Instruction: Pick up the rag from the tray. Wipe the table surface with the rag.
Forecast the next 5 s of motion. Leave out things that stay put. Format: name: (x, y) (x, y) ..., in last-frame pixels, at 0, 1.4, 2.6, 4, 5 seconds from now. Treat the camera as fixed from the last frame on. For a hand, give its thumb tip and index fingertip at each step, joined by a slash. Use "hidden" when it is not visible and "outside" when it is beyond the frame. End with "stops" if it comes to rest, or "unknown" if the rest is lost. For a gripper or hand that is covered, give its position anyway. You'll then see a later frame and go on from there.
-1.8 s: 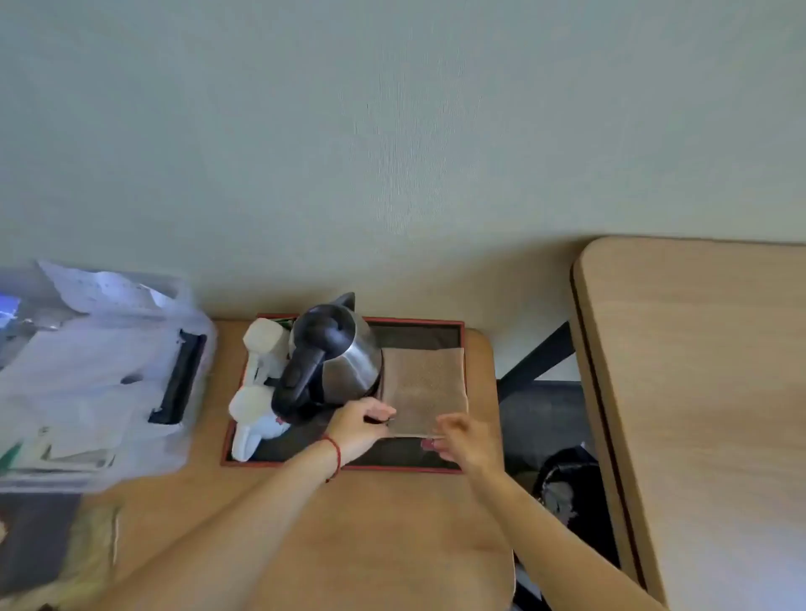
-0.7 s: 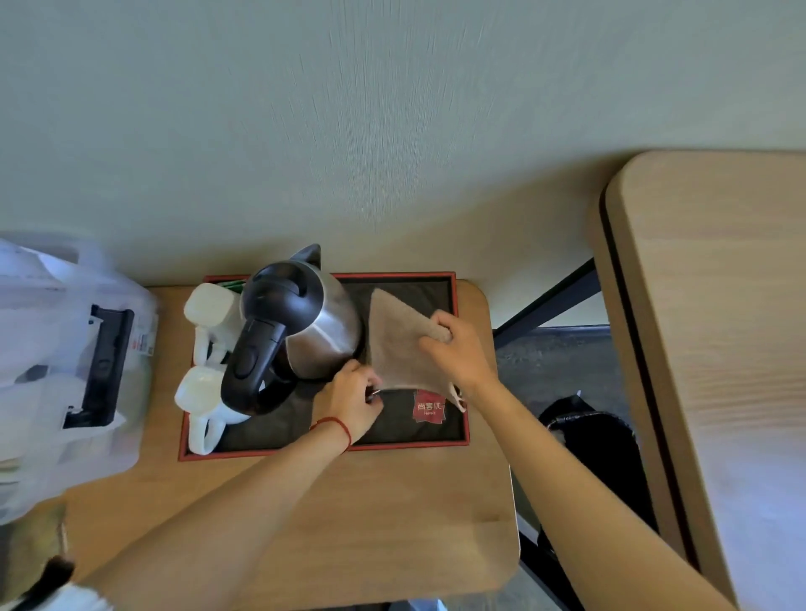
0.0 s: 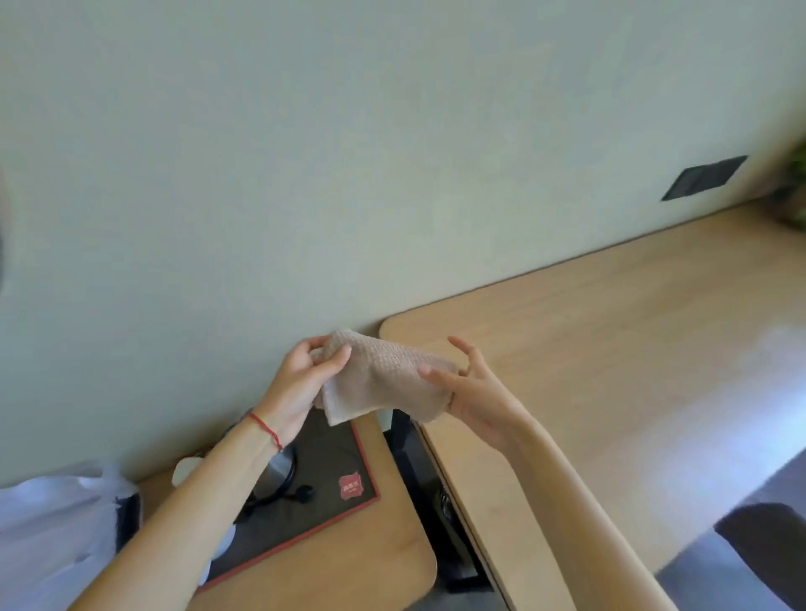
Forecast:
beige folded rag: (384, 377) outside (771, 357) (784, 312) (746, 333)
left hand: (352, 349)/(345, 338) (740, 374)/(719, 356) (732, 380)/(718, 358) (745, 370)/(701, 361) (751, 367)/(706, 357)
right hand: (419, 370)/(448, 327) (805, 355)/(805, 367) (754, 370)/(743, 344) (781, 321)/(766, 295) (750, 349)/(731, 331)

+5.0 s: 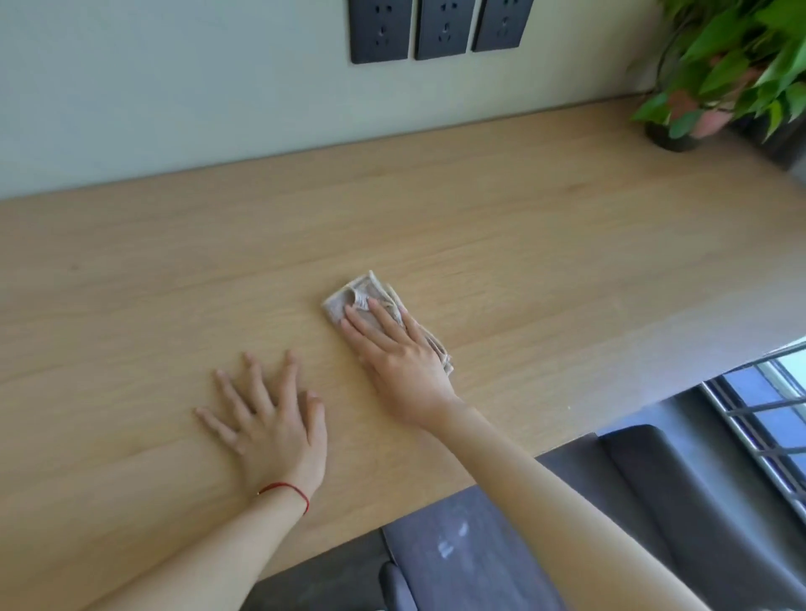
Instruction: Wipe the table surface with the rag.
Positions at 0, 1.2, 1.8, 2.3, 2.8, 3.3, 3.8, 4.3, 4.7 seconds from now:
beige folded rag: (382, 322) (617, 286) (397, 412) (433, 368) (435, 382) (621, 320) (700, 275) (699, 274) (649, 293)
left hand: (313, 393)/(292, 361) (315, 398)/(287, 363) (312, 401)/(291, 362) (315, 402)/(286, 366) (381, 402)/(368, 362) (401, 394)/(382, 363) (403, 392)/(380, 363) (459, 337)/(445, 302) (464, 333)/(448, 308)
right hand: (372, 354)/(347, 318) (619, 314)/(597, 286) (405, 464)/(373, 424) (424, 398)/(411, 378) (421, 403)/(424, 373) (591, 314)/(613, 290) (687, 266)/(700, 255) (682, 266)/(701, 250) (641, 313)/(638, 282)

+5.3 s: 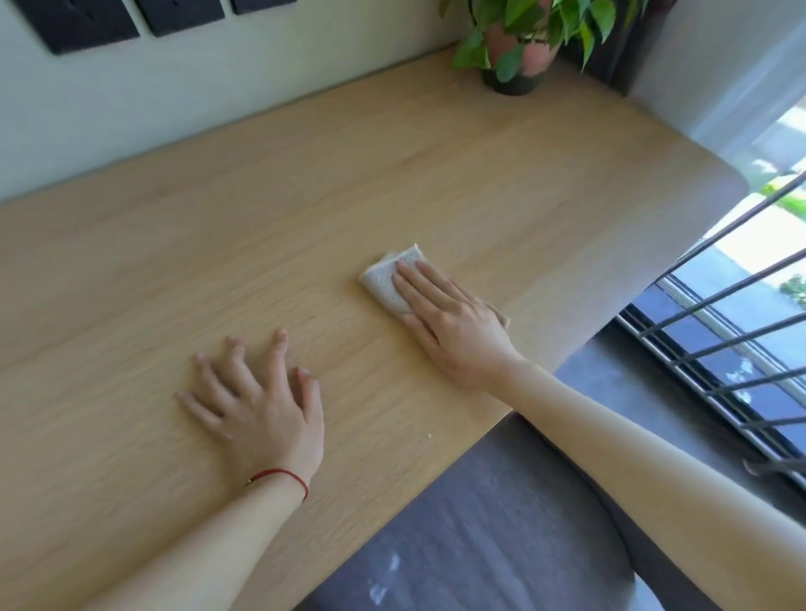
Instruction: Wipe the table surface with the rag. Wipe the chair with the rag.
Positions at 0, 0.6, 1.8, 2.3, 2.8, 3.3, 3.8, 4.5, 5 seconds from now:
beige folded rag: (413, 290) (268, 254) (310, 334) (497, 331) outside outside outside (423, 561) outside
left hand: (297, 374)/(276, 345) (289, 377)/(276, 346) (114, 509)/(91, 462) (110, 515)/(91, 463) (87, 539)/(97, 490) outside outside stops
right hand: (405, 315)/(396, 277) (254, 271)/(254, 239) (282, 350)/(291, 312) (481, 341)/(485, 305) outside outside (455, 599)/outside (416, 579)/(400, 544) outside

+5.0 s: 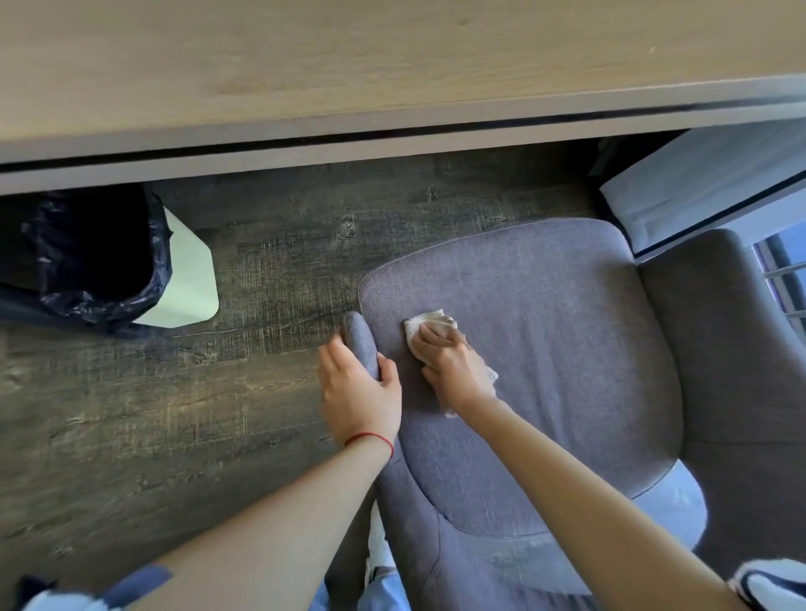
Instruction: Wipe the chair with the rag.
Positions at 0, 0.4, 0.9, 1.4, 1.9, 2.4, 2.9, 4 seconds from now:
beige folded rag: (438, 346) (440, 351) (438, 349) (454, 314) (476, 327) (426, 362) (745, 498) outside
left hand: (380, 355)/(343, 339) (380, 357)/(344, 342) (380, 352)/(344, 337) (381, 351)/(344, 335) (381, 351)/(346, 335) (378, 351)/(342, 339) (507, 489)/(511, 458) outside
right hand: (432, 364)/(412, 333) (435, 378)/(414, 347) (431, 365)/(412, 339) (458, 334)/(435, 305) (466, 346)/(450, 324) (434, 361)/(425, 343) outside/(776, 461) outside

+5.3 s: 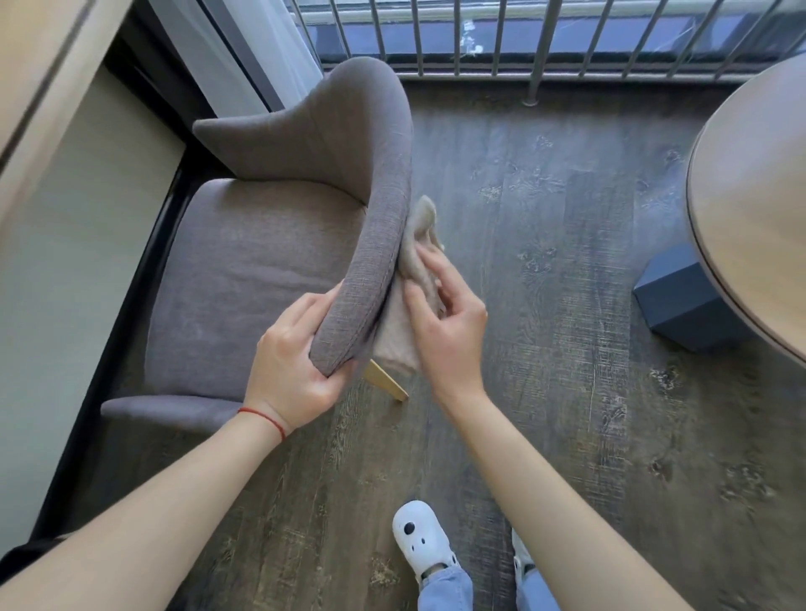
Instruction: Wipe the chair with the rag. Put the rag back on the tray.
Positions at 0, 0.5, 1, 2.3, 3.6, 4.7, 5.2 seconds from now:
beige folded rag: (408, 290) (430, 250) (434, 219) (412, 260) hidden outside outside
right hand: (410, 284)/(410, 250) (437, 266)/(437, 223) (430, 222)/(434, 185) (415, 269)/(411, 219) unknown

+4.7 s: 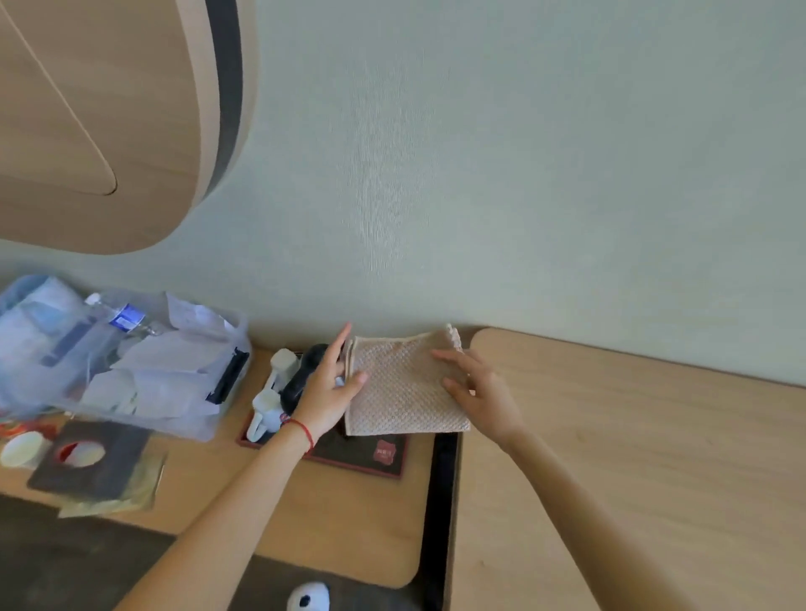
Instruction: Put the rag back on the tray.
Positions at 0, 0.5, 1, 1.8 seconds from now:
beige folded rag: (404, 384) (375, 395) (381, 411) (381, 408)
left hand: (367, 372)/(359, 329) (352, 402)/(361, 368) (362, 414)/(363, 392) (379, 387)/(375, 387)
right hand: (447, 380)/(433, 349) (394, 415)/(401, 375) (392, 411)/(398, 390) (405, 397)/(400, 393)

